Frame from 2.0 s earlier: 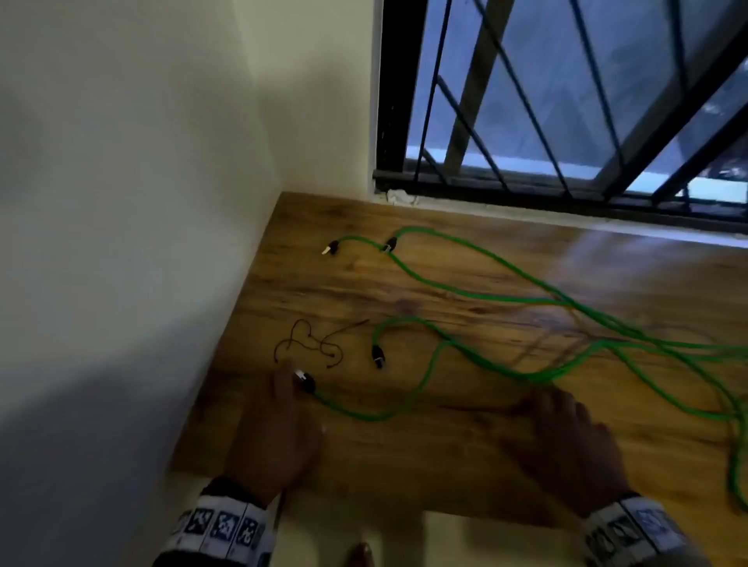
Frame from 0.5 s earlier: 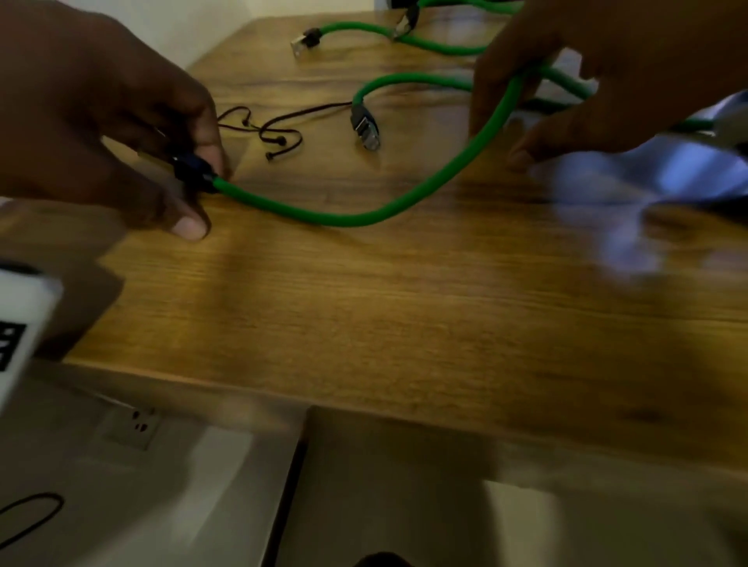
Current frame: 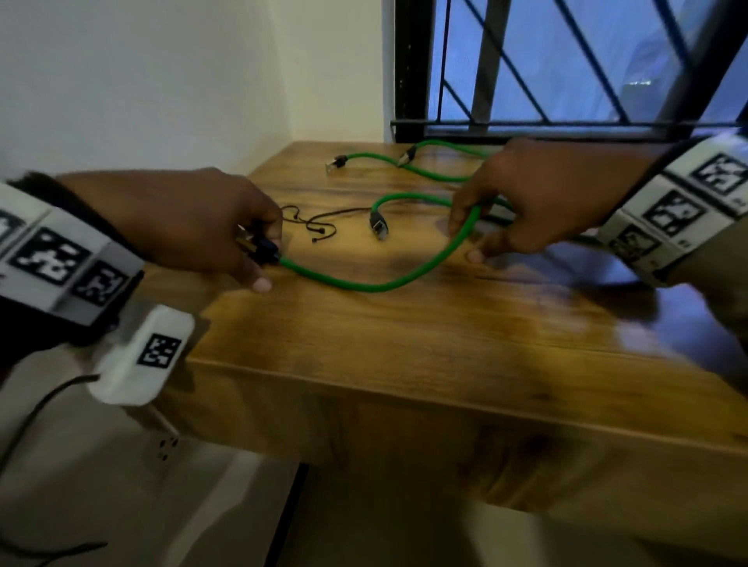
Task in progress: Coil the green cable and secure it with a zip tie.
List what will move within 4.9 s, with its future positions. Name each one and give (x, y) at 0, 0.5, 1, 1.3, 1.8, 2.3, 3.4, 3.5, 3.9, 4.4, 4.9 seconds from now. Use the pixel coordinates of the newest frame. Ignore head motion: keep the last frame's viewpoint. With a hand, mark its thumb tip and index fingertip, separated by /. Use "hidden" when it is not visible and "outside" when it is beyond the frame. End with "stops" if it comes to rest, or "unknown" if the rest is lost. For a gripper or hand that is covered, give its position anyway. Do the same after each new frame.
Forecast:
green cable: hidden (525, 150) (743, 43) outside (606, 128) (581, 175) (669, 186) (671, 185) (687, 162) outside (526, 57)

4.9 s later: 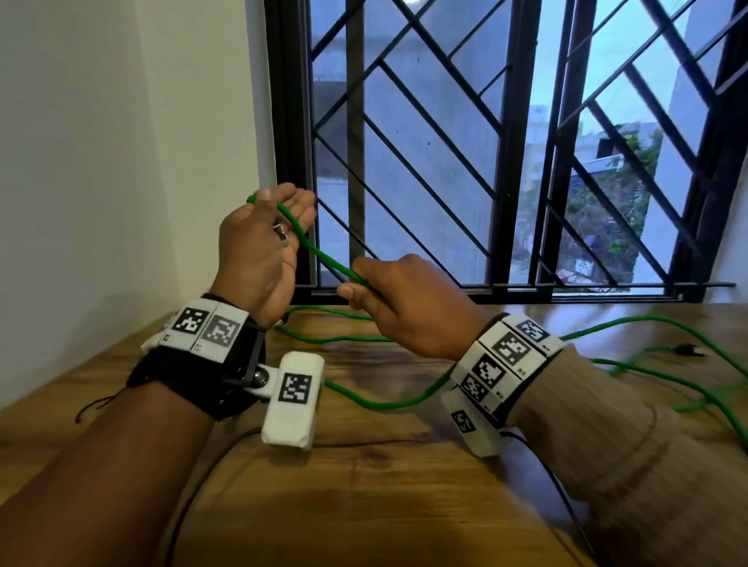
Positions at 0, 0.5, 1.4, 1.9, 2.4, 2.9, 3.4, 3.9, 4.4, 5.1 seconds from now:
green cable: (333, 264) (352, 273) (322, 245) (357, 282) (337, 243) (324, 238) (352, 289) (346, 263) (342, 238) (338, 221)
left hand: (266, 191)/(294, 191) (356, 256)/(371, 310) (300, 203)/(323, 200) (355, 258)/(370, 295) (307, 196)/(357, 229) (311, 209)/(325, 201) (357, 255)/(378, 292) (328, 199)/(368, 261) (313, 202)/(356, 198) (341, 217)/(370, 220)
right hand: (341, 285)/(360, 295) (372, 238)/(383, 237) (349, 286)/(372, 296) (377, 256)/(389, 246) (391, 241)/(387, 252) (365, 275)/(373, 276) (381, 257)/(398, 248) (390, 222)/(383, 238) (376, 278)/(367, 268) (349, 277)/(354, 259)

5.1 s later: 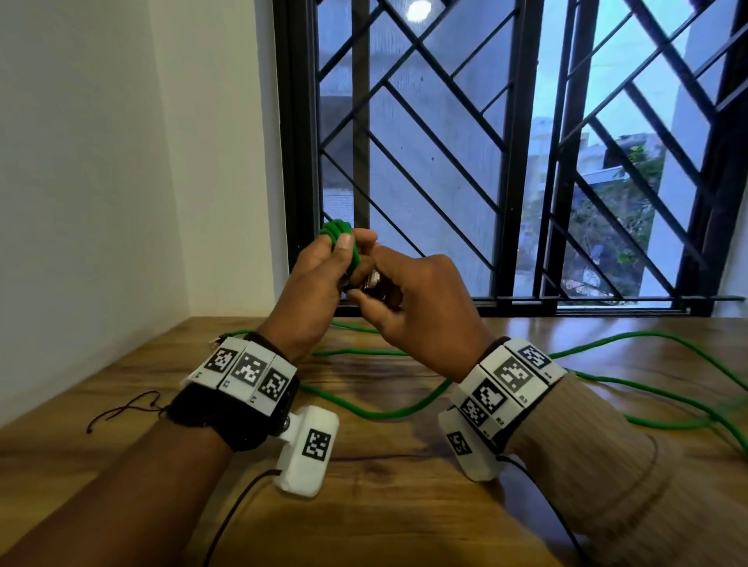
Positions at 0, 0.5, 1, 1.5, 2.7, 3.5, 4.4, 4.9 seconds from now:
green cable: (342, 240) (353, 243) (360, 258) (382, 268) (373, 271) (368, 233) (366, 314) (326, 283)
left hand: (345, 236)/(373, 238) (372, 250)/(390, 251) (374, 252)/(393, 269) (393, 272)/(403, 285) (371, 227)/(370, 280) (322, 203)/(364, 254) (361, 212)/(367, 314) unknown
right hand: (353, 293)/(357, 277) (367, 283)/(370, 256) (345, 294)/(378, 246) (351, 323)/(359, 269) (350, 319)/(362, 276) (394, 228)/(362, 254) (368, 282)/(359, 307) unknown

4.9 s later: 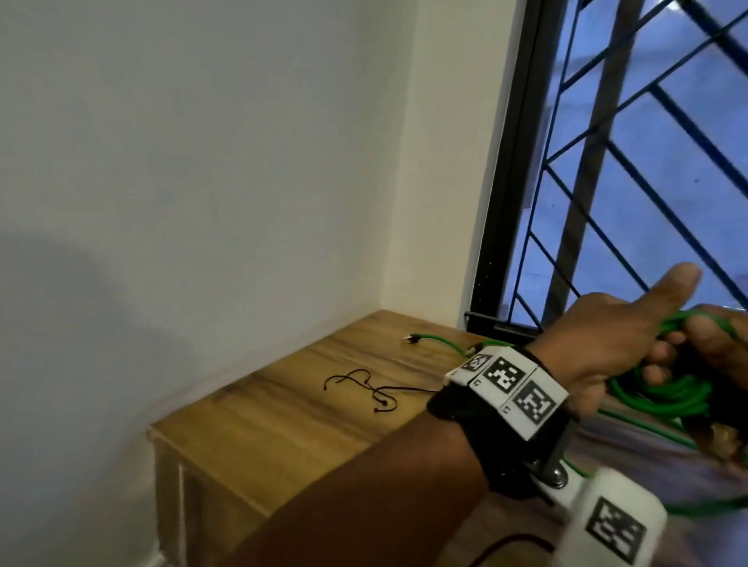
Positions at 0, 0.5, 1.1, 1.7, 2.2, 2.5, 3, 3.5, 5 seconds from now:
green cable: (614, 325) (572, 276) (362, 231) (368, 230) (528, 260) (677, 296) (737, 307) (720, 297) (686, 318)
black zip tie: (345, 378) (345, 378) (343, 377) (350, 372) (574, 270) (682, 324) (722, 318) (720, 303) (723, 322)

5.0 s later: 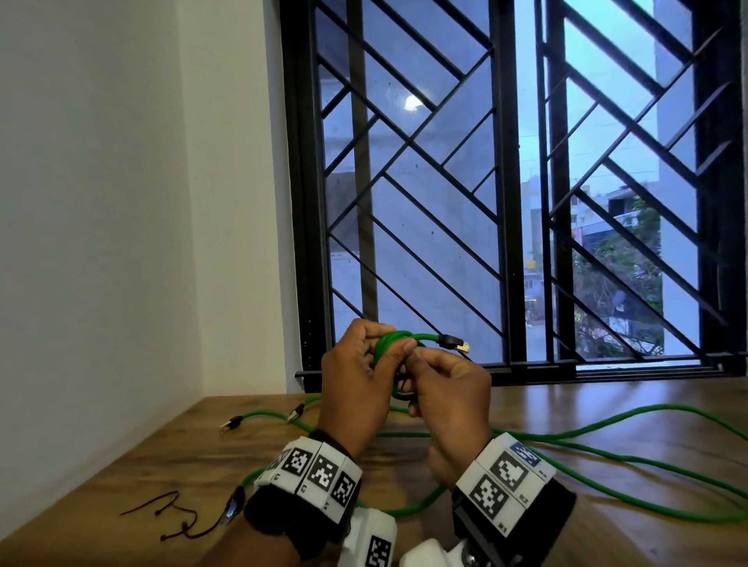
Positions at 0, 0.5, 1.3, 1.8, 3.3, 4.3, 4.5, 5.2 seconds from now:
green cable: (395, 351) (399, 349) (392, 377) (389, 377) (394, 395) (393, 398) (393, 401) (393, 404)
black zip tie: (411, 348) (402, 333) hidden hidden (388, 344) (399, 352) (403, 358) (405, 360)
left hand: (409, 341)/(396, 333) (394, 340)/(391, 330) (386, 356)/(388, 368) (375, 347)/(375, 362) (384, 349)/(392, 342) (388, 350)/(397, 347) (391, 352)/(400, 349) (395, 355)/(406, 352)
right hand: (409, 355)/(400, 358) (399, 357)/(423, 356) (384, 374)/(415, 367) (382, 369)/(405, 365) (397, 350)/(391, 343) (404, 350)/(424, 339) (408, 359)/(420, 341) (410, 364)/(419, 345)

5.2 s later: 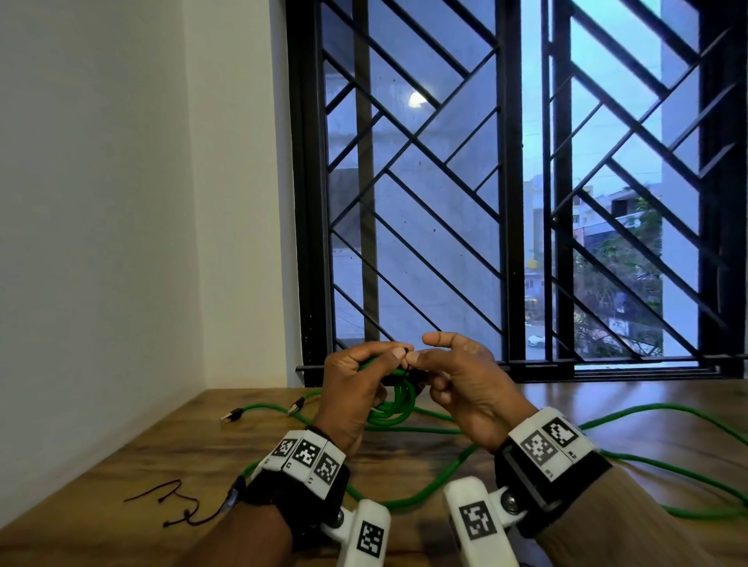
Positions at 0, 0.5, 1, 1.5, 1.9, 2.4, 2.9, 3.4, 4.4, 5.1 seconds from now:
green cable: (393, 399) (394, 401) (394, 404) (393, 407) (389, 411) (388, 409) (390, 408) (390, 409) (390, 411) (387, 417)
black zip tie: (406, 355) (407, 359) (407, 360) (408, 368) (405, 372) (404, 370) (405, 369) (405, 370) stops
left hand: (395, 351)/(406, 348) (396, 355)/(405, 352) (396, 356)/(405, 359) (397, 357)/(405, 362) (396, 364)/(406, 367) (393, 362)/(402, 366) (394, 360)/(403, 364) (394, 361)/(403, 364) (397, 361)/(406, 365) (396, 367)/(402, 374)
right hand: (410, 360)/(419, 342) (412, 363)/(422, 343) (412, 364)/(418, 341) (411, 368)/(419, 345) (416, 377)/(419, 356) (409, 371)/(420, 354) (407, 368)/(420, 350) (408, 372)/(421, 355) stops

